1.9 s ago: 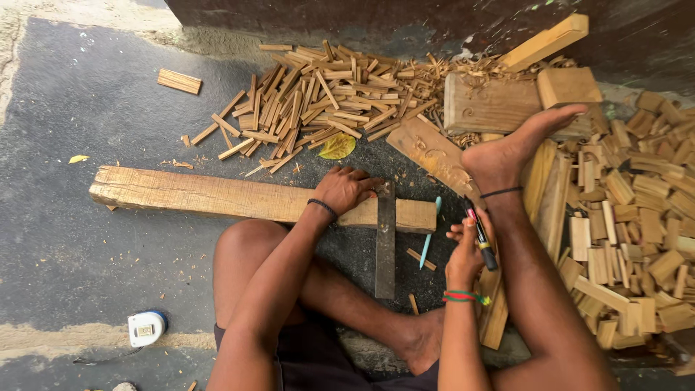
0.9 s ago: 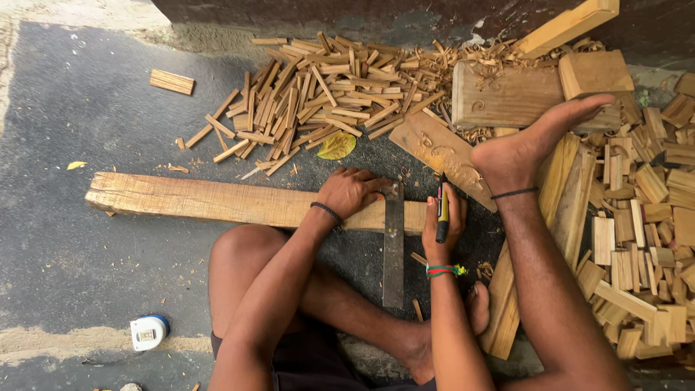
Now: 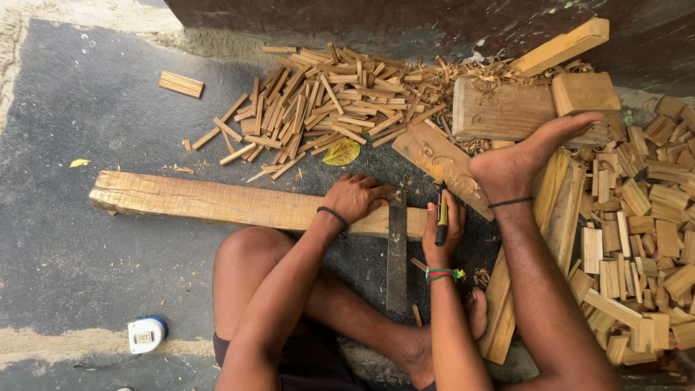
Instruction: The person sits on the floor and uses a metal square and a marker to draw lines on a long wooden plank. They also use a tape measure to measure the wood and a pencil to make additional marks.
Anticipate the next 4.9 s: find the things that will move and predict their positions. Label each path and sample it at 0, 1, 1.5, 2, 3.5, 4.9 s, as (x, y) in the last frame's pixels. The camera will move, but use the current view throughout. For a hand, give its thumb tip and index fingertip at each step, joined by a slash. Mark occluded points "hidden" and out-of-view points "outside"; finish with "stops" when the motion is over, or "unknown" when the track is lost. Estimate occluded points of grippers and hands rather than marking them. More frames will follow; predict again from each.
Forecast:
black and yellow marker: (442, 215) (445, 217) (453, 242) (433, 236) (442, 256) (451, 244)
right hand: (432, 205)/(444, 192) (435, 208)/(448, 193) (435, 227)/(439, 217) (420, 223)/(425, 213) (422, 247)/(424, 237) (442, 231)/(450, 217)

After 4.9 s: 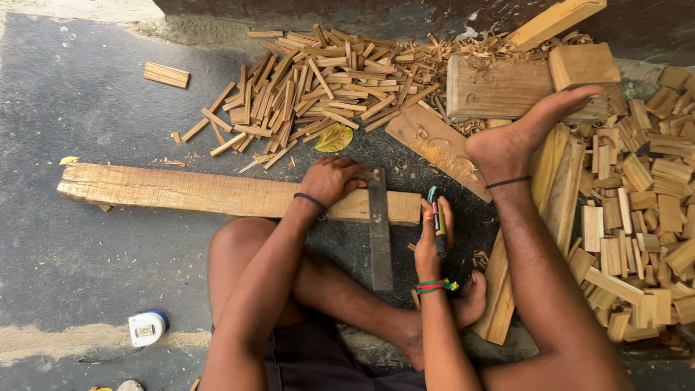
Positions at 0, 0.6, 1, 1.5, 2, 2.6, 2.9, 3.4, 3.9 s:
long wooden plank: (241, 197) (229, 200) (229, 199) (227, 197) stops
metal try square: (379, 227) (400, 235) (387, 233) (394, 233) stops
black and yellow marker: (439, 226) (441, 226) (449, 231) (453, 231) (456, 232) (446, 225) (443, 225) (437, 223) (433, 220)
left hand: (364, 183)/(367, 166) (388, 192)/(392, 173) (373, 188)/(379, 170) (380, 188)/(386, 171) stops
right hand: (430, 213)/(437, 199) (431, 212)/(439, 198) (440, 214)/(449, 200) (445, 215)/(454, 201) (443, 216)/(442, 207) (431, 214)/(437, 200) (425, 214)/(428, 202) (419, 212)/(424, 200) (417, 210)/(422, 199)

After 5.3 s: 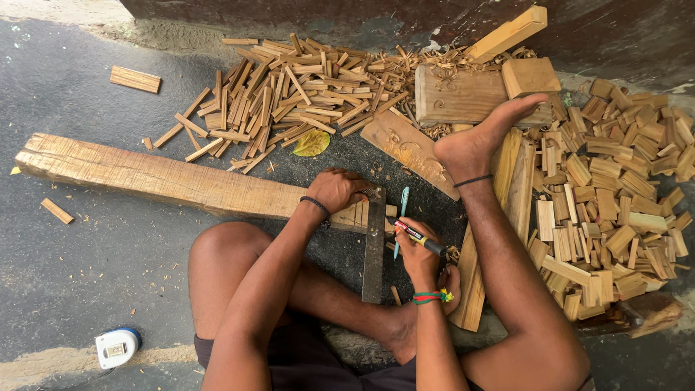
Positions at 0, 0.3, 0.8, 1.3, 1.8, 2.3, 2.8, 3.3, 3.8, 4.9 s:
long wooden plank: (208, 188) (204, 186) (202, 185) (197, 188) (217, 193) (201, 189) (213, 195) (275, 198) (268, 196) (275, 176)
metal try square: (375, 243) (374, 243) (373, 243) (371, 242) (355, 228) (327, 166) (235, 176) (236, 183) (178, 159) (108, 173)
black and yellow marker: (417, 237) (417, 242) (415, 249) (431, 263) (419, 242) (360, 205) (363, 207) (430, 189) (338, 188) (274, 203)
left hand: (365, 198)/(369, 185) (366, 198)/(369, 184) (366, 198)/(369, 185) (365, 196)/(370, 182) (339, 199)/(332, 168) (307, 157)/(289, 134) (201, 169)/(170, 147) (204, 165)/(178, 142) (123, 143)/(83, 114) (54, 171)/(15, 161)
right hand: (399, 230)/(400, 219) (399, 234)/(401, 223) (398, 243)/(399, 228) (413, 251)/(417, 237) (406, 229)/(418, 211) (342, 218)/(362, 174) (343, 220)/(357, 193) (408, 198)/(427, 179) (317, 189)/(329, 176) (263, 209)/(270, 179)

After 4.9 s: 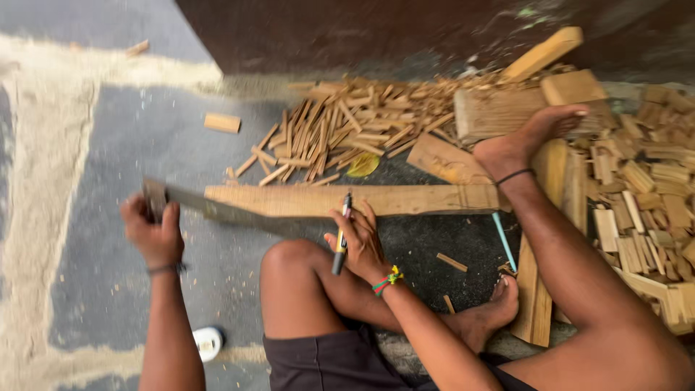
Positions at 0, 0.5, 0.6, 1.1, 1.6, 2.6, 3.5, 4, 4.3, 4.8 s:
long wooden plank: (358, 200) (390, 199) (390, 199) (390, 199) (364, 182) (376, 215) (356, 217) (363, 214) stops
metal try square: (212, 209) (259, 212) (273, 205) (375, 202) (367, 218) (367, 242) (369, 241) (379, 237) stops
black and yellow marker: (342, 234) (384, 248) (406, 241) (470, 246) (412, 210) (420, 208) (423, 202) (406, 217) stops
left hand: (176, 207)/(153, 199) (222, 198)/(204, 184) (237, 188)/(217, 172) (358, 171)/(359, 145) (350, 183)/(349, 167) (349, 203)/(351, 182) (352, 197)/(356, 187) (358, 207)/(361, 186) (355, 205)/(362, 189) (353, 202)/(361, 190)
right hand: (332, 239)/(340, 212) (372, 238)/(376, 226) (397, 230)/(401, 220) (462, 227)/(472, 217) (403, 201)/(414, 183) (411, 202)/(413, 190) (411, 202)/(417, 188) (381, 224)/(400, 193) stops

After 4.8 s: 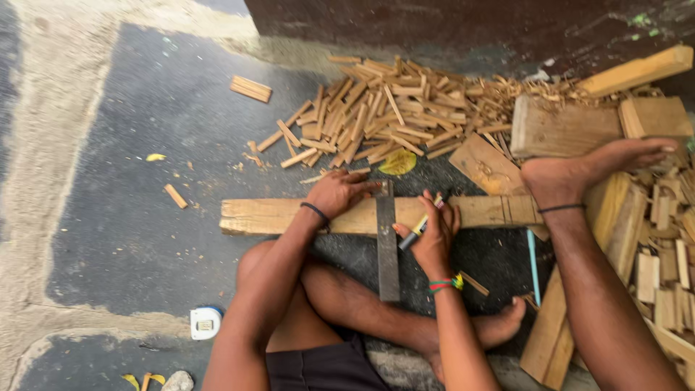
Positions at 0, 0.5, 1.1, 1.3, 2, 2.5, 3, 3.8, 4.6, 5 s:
black and yellow marker: (422, 223) (471, 232) (425, 228) (425, 227) (429, 225) (426, 225) (426, 225) (425, 230) (426, 249) (425, 255)
right hand: (395, 226)/(424, 197) (475, 225)/(457, 210) (412, 217)/(413, 206) (412, 217)/(413, 207) (415, 218)/(416, 208) (414, 217)/(416, 207) (413, 217)/(415, 207) (410, 223)/(414, 212) (410, 241)/(414, 229) (410, 246)/(413, 234)

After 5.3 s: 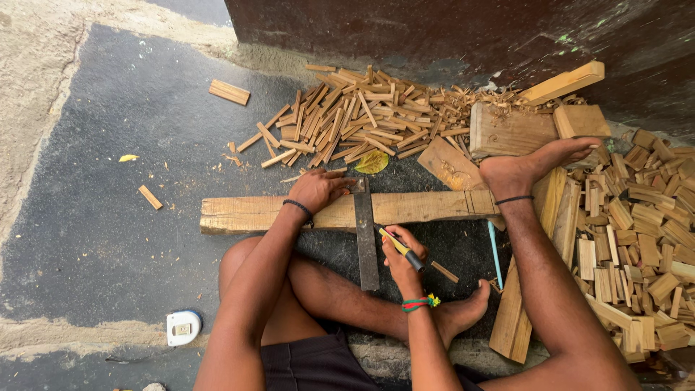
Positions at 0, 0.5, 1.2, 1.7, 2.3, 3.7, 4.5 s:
metal try square: (365, 234) (365, 235) (364, 235) (344, 230) (353, 231) (360, 232) (359, 231)
black and yellow marker: (400, 248) (401, 252) (424, 254) (425, 232) (399, 195) stops
left hand: (347, 193)/(352, 182) (348, 193)/(352, 182) (345, 196)/(349, 180) (328, 191)/(329, 179) (340, 190)/(340, 177) stops
right hand: (386, 241)/(387, 230) (385, 243)/(387, 232) (410, 241)/(414, 233) (414, 220)/(418, 211) (391, 185)/(400, 176) stops

